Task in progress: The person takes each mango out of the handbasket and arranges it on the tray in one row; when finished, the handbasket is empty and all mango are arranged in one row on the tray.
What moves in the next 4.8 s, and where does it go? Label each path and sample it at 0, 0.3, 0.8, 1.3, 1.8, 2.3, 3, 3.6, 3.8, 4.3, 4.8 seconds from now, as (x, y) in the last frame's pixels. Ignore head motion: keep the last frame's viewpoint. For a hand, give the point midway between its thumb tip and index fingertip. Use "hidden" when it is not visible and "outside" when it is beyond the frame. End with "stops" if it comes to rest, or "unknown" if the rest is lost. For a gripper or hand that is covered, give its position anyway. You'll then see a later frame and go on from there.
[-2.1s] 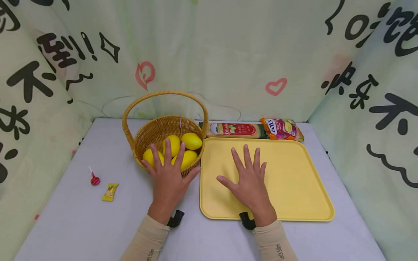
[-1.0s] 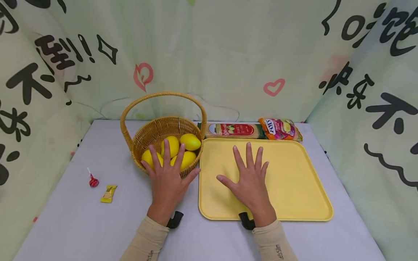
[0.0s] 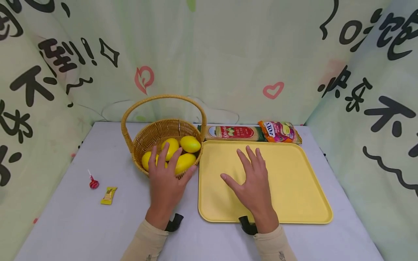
left hand: (194, 158) (178, 159) (144, 158) (141, 157) (144, 157) (146, 159) stops
right hand: (235, 163) (240, 165) (246, 168) (248, 168) (248, 167) (247, 166) (240, 165) (205, 151) (197, 149) (187, 144) (187, 146)

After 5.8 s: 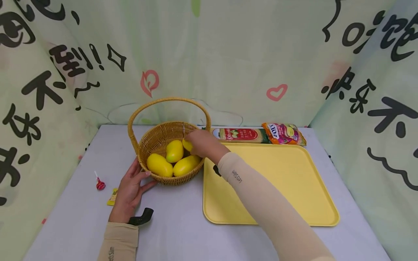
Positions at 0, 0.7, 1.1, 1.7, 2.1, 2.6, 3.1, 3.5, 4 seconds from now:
yellow mango: (191, 145) (187, 142) (189, 142) (195, 147) (200, 151) (214, 155) (224, 152) (227, 153) (224, 158)
right hand: (195, 147) (192, 141) (195, 140) (204, 145) (211, 150) (226, 154) (236, 152) (237, 152) (233, 155)

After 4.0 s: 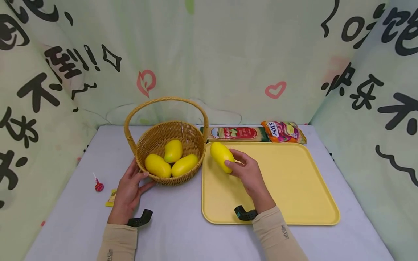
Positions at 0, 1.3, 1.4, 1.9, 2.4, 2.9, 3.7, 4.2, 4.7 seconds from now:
yellow mango: (222, 157) (221, 165) (222, 165) (219, 171) (223, 173) (227, 174) stops
right hand: (232, 155) (231, 161) (231, 161) (231, 163) (235, 161) (240, 159) (246, 153) (223, 148) (195, 153)

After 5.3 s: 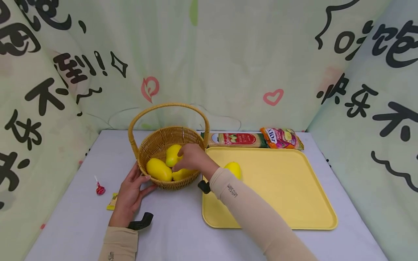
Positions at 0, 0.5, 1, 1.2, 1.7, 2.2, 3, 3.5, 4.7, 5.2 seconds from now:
yellow mango: (184, 171) (184, 173) (182, 171) (182, 171) (181, 169) (180, 164) (185, 161) (202, 161) (235, 169) (247, 165)
right hand: (183, 162) (182, 169) (182, 173) (181, 174) (184, 172) (182, 163) (188, 162) (204, 164) (237, 172) (249, 168)

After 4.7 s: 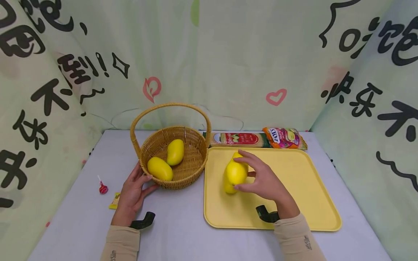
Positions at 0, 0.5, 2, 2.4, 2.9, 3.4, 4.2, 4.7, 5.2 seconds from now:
yellow mango: (237, 169) (249, 165) (252, 176) (248, 178) stops
right hand: (239, 172) (250, 169) (252, 178) (249, 180) (248, 180) (249, 179) (253, 174) (248, 175) (224, 171)

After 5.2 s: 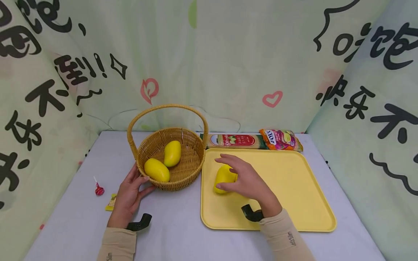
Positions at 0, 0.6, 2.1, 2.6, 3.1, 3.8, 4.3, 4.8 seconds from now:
right hand: (221, 172) (191, 151) (174, 151) (173, 155) (175, 161) (176, 161) (172, 156) (176, 152)

